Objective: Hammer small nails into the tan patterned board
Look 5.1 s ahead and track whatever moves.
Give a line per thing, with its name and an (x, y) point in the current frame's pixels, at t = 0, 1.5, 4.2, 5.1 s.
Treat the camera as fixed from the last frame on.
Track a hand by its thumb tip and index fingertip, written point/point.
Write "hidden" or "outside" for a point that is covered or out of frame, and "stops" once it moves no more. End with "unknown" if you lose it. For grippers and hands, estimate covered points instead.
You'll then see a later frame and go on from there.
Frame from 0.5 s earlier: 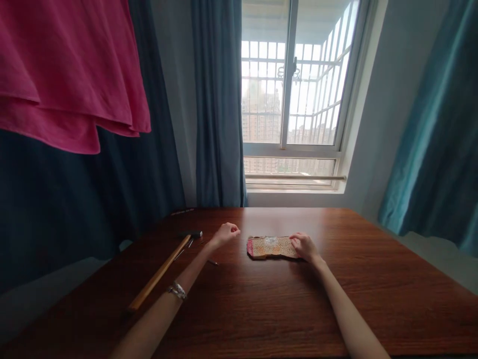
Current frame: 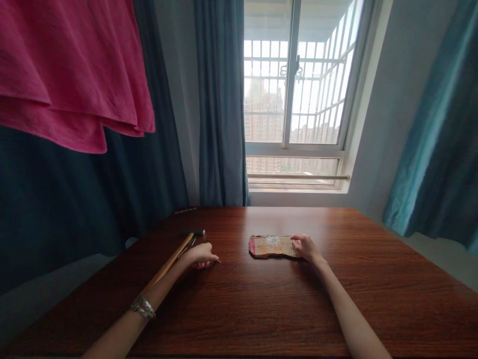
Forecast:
wooden-handled hammer: (170, 261) (170, 261) (180, 258) (228, 238)
small metal nail: (217, 261) (261, 230) (268, 238) (268, 239)
left hand: (221, 260)/(208, 264) (264, 233)/(262, 236) (268, 242)/(270, 243) (265, 241)/(267, 241)
right hand: (294, 241)/(289, 240) (294, 244)/(290, 241) (164, 272)/(179, 253) (221, 242)/(221, 235)

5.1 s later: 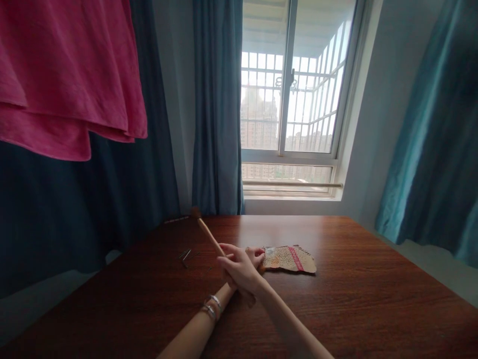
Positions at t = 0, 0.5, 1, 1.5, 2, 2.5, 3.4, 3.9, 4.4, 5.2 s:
wooden-handled hammer: (223, 254) (298, 271) (292, 275) (292, 273) (289, 276) (290, 274) (292, 274) (299, 280) (293, 284) (290, 284)
left hand: (262, 254)/(263, 254) (265, 255)/(267, 256) (264, 255)/(267, 256) (264, 256)/(267, 258) (264, 257)/(265, 262) stops
right hand: (216, 258)/(216, 250) (290, 259)/(293, 261) (284, 265)/(283, 266) (282, 264)/(280, 260) (280, 266)/(278, 265) (280, 266)/(277, 264) (287, 264)/(283, 267) (297, 276)/(297, 285) (288, 272)/(289, 287) (283, 272)/(284, 264)

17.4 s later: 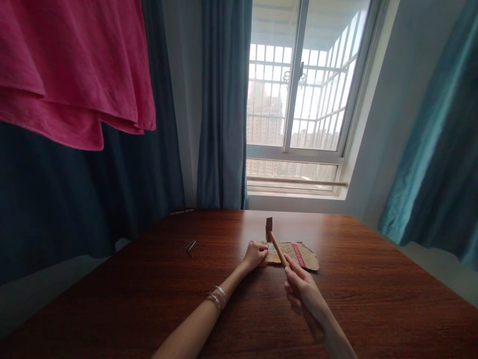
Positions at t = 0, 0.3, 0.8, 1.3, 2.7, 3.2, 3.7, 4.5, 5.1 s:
wooden-handled hammer: (290, 273) (291, 273) (289, 276) (291, 275) (293, 272) (292, 273) (290, 274) (292, 277) (311, 272)
left hand: (268, 251)/(268, 256) (267, 251)/(268, 256) (267, 251)/(269, 255) (267, 251)/(269, 256) (268, 250)/(269, 254) (268, 250)/(268, 256) (268, 250)/(266, 258) (267, 251)/(266, 259) (262, 245)/(261, 240)
right hand: (285, 266)/(285, 256) (285, 266)/(286, 255) (285, 268)/(285, 257) (285, 267)/(287, 257) (287, 265)/(288, 254) (287, 267)/(286, 255) (285, 267)/(286, 256) (286, 271)/(285, 260) (305, 268)/(307, 260)

